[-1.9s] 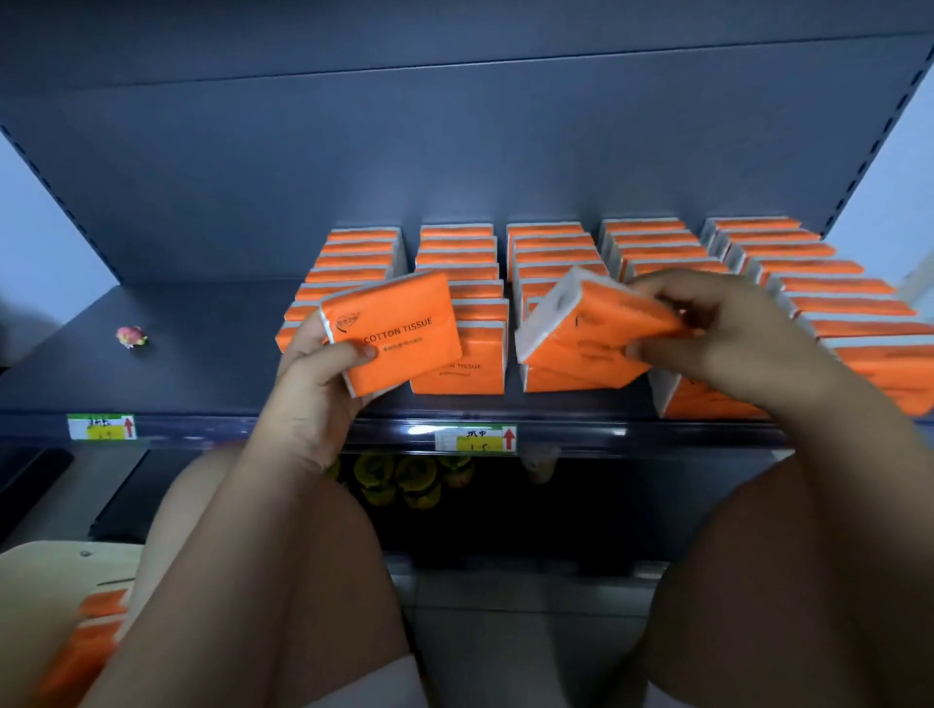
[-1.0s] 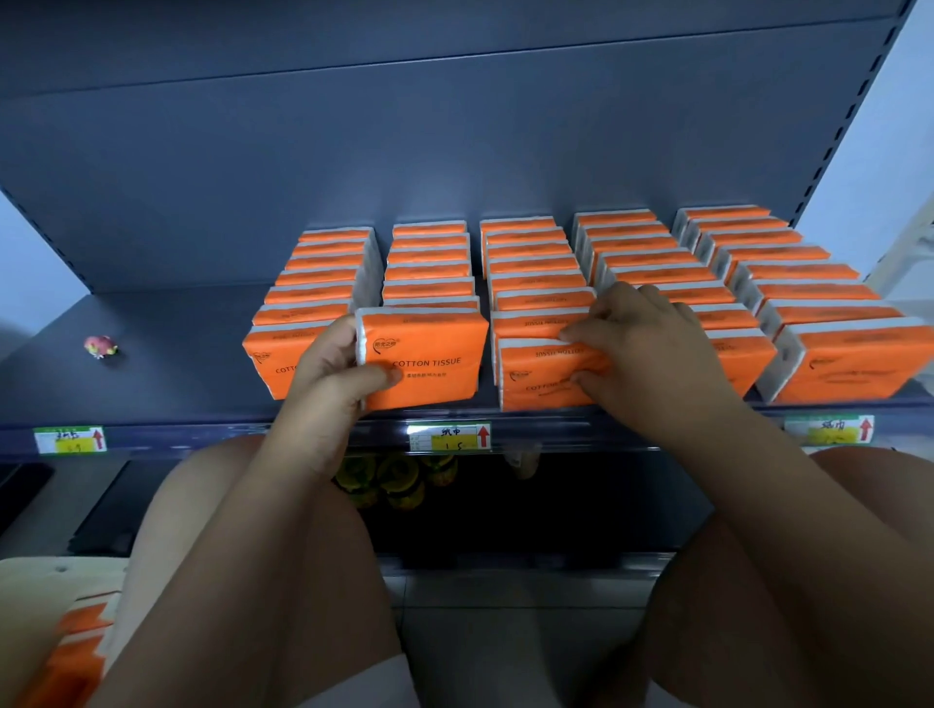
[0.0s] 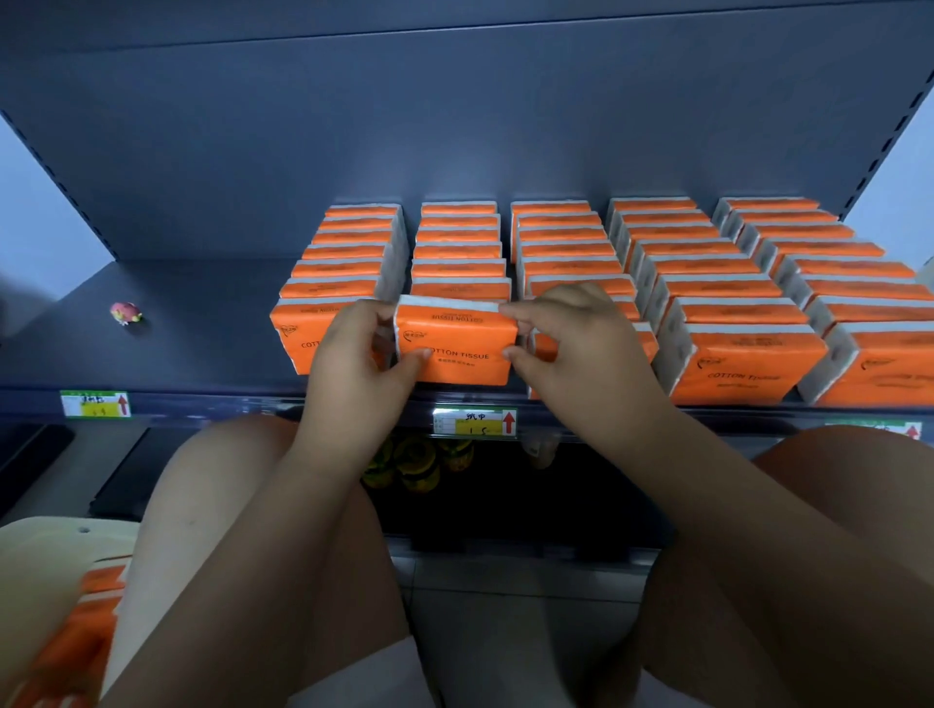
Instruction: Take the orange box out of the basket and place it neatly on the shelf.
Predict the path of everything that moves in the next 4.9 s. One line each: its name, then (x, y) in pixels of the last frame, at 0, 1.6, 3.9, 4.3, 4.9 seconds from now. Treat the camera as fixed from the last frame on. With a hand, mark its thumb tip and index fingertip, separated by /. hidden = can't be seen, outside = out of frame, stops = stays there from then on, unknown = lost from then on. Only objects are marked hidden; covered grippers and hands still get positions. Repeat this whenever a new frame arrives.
orange tissue pack: (455, 342) (441, 364) stops
left hand: (425, 352)/(405, 324) outside unknown
right hand: (516, 352)/(511, 307) outside/(6, 408) unknown

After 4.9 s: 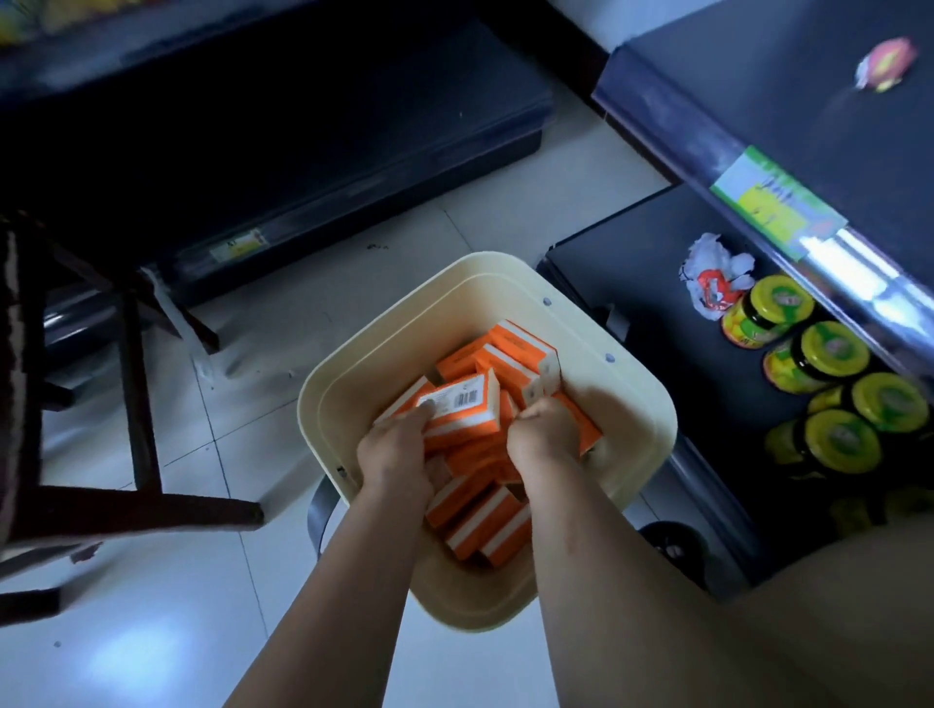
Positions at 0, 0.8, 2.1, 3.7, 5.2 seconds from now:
orange tissue pack: (458, 407) (713, 370) hidden hidden hidden
orange tissue pack: (509, 413) (733, 267) hidden outside outside
left hand: (438, 404)/(426, 412) (590, 344)/(585, 320) outside unknown
right hand: (531, 413)/(529, 403) (764, 262)/(762, 249) unknown

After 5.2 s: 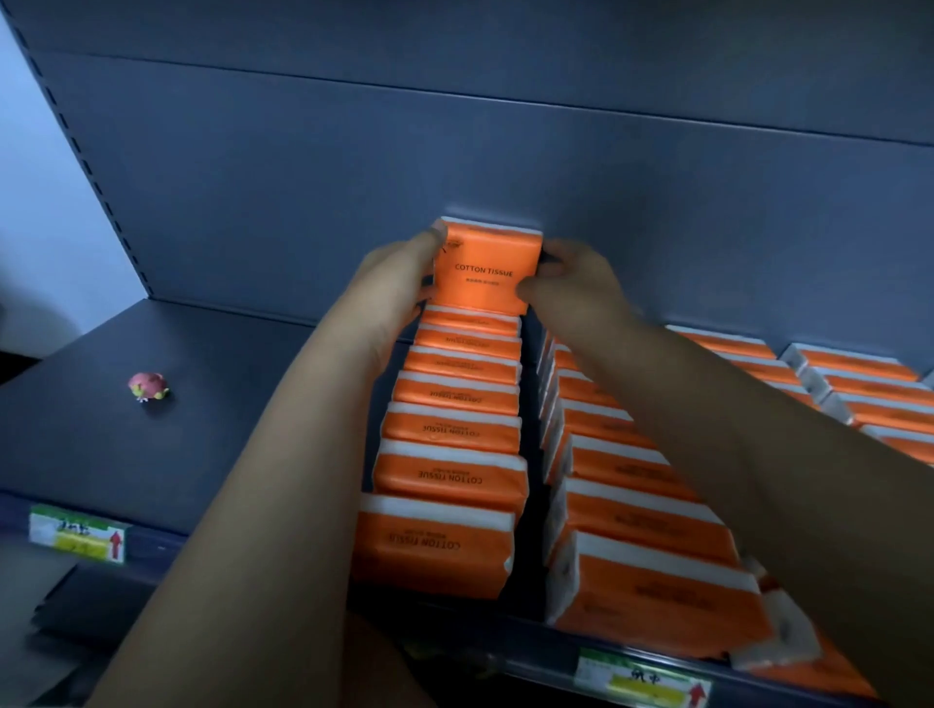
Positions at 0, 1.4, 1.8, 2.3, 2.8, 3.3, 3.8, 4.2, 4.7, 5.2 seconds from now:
orange tissue pack: hidden hidden hidden outside outside outside outside outside (667, 433) (839, 294)
orange tissue pack: hidden hidden hidden outside outside outside outside outside (668, 176) (878, 200)
left hand: (447, 222)/(463, 254) outside outside outside outside outside outside outside (560, 389)/(506, 349) (715, 296)/(706, 261)
right hand: (529, 299)/(519, 279) outside/(45, 492) outside outside outside outside outside outside (710, 184)/(668, 236) (893, 185)/(919, 196)

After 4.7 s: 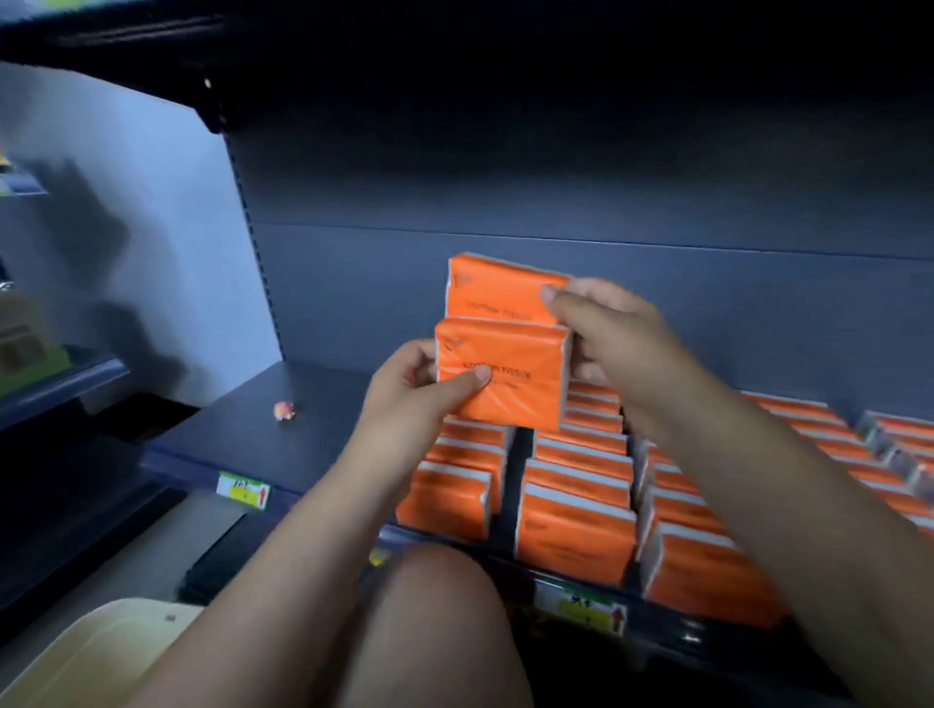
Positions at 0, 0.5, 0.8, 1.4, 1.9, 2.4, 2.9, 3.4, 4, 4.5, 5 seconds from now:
orange tissue pack: (501, 374) (659, 342) (620, 352) (597, 346) (596, 346) (589, 341) stops
orange tissue pack: (505, 292) (671, 292) (680, 307) (688, 331) (705, 339) (685, 344) (678, 361) (681, 362) (697, 353) stops
left hand: (488, 374)/(470, 359) (624, 346)/(618, 326) (595, 349)/(606, 308) (559, 341)/(568, 324) (556, 342)/(571, 315) (645, 343)/(653, 323) (647, 358)/(664, 355) (657, 369)/(661, 350) (598, 343)/(549, 301) (53, 614)/outside outside
right hand: (537, 292)/(536, 311) (711, 281)/(721, 287) (718, 292)/(721, 296) (733, 305)/(726, 299) (750, 311)/(744, 301) (745, 333)/(735, 323) (741, 360)/(737, 358) (734, 356)/(735, 366) (617, 341)/(638, 308) (58, 596)/(132, 486) outside/(90, 665)

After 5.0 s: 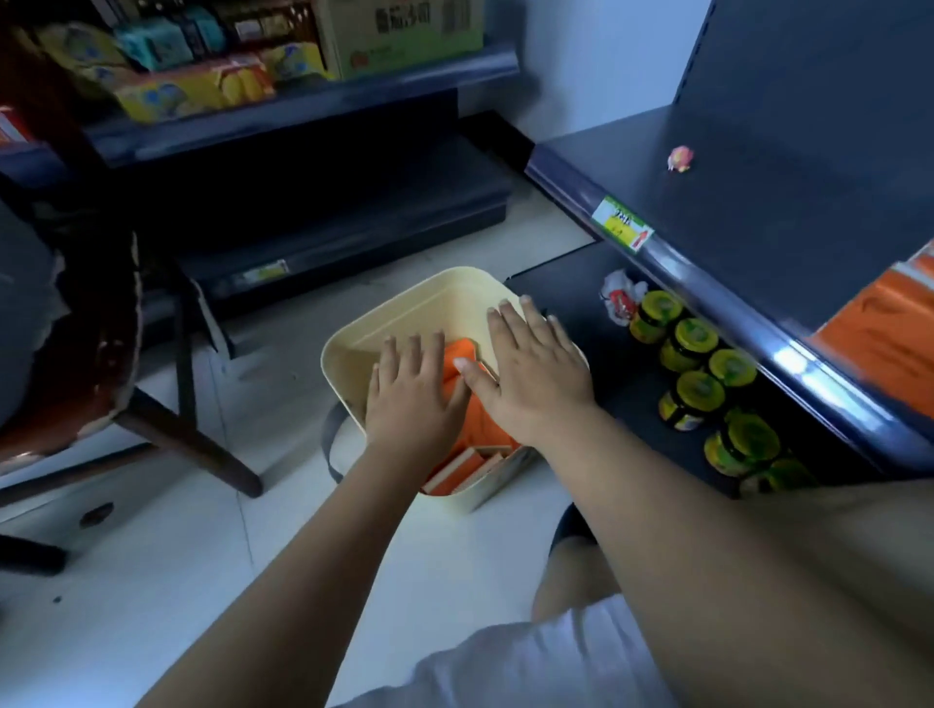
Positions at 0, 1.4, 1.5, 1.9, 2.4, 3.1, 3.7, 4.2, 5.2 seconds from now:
orange tissue pack: hidden (430, 412) (428, 409) (434, 407) (443, 346) (803, 168) outside outside outside
orange tissue pack: hidden (509, 401) (504, 401) (497, 404) (501, 342) outside hidden hidden hidden
left hand: (466, 369)/(434, 331) (437, 417)/(409, 408) (433, 418)/(408, 408) (426, 422)/(425, 419) (434, 353)/(429, 348) (791, 164)/(777, 156) outside outside outside
right hand: (462, 352)/(496, 302) (507, 416)/(531, 405) (508, 414)/(527, 409) (506, 421)/(520, 407) (517, 349)/(523, 355) outside unknown

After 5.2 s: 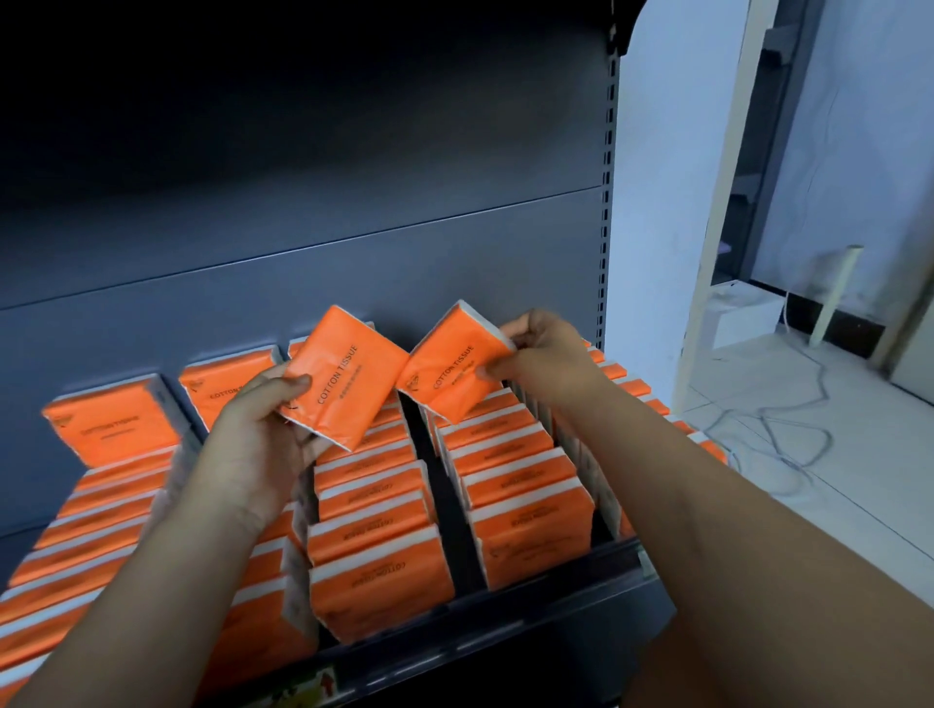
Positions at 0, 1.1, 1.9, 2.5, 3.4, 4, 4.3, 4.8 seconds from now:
orange tissue pack: (340, 377) (350, 392) (407, 368) (543, 304) (549, 302) hidden hidden hidden
orange tissue pack: (455, 361) (434, 337) (432, 332) (432, 332) (432, 332) (432, 332) hidden hidden
left hand: (313, 383)/(313, 371) (322, 380)/(324, 373) (394, 353)/(356, 344) (533, 312)/(538, 299) (507, 349)/(473, 307) outside unknown
right hand: (484, 378)/(497, 346) (467, 347)/(471, 345) (444, 373)/(449, 359) (568, 323)/(570, 308) (530, 316)/(553, 314) outside outside outside

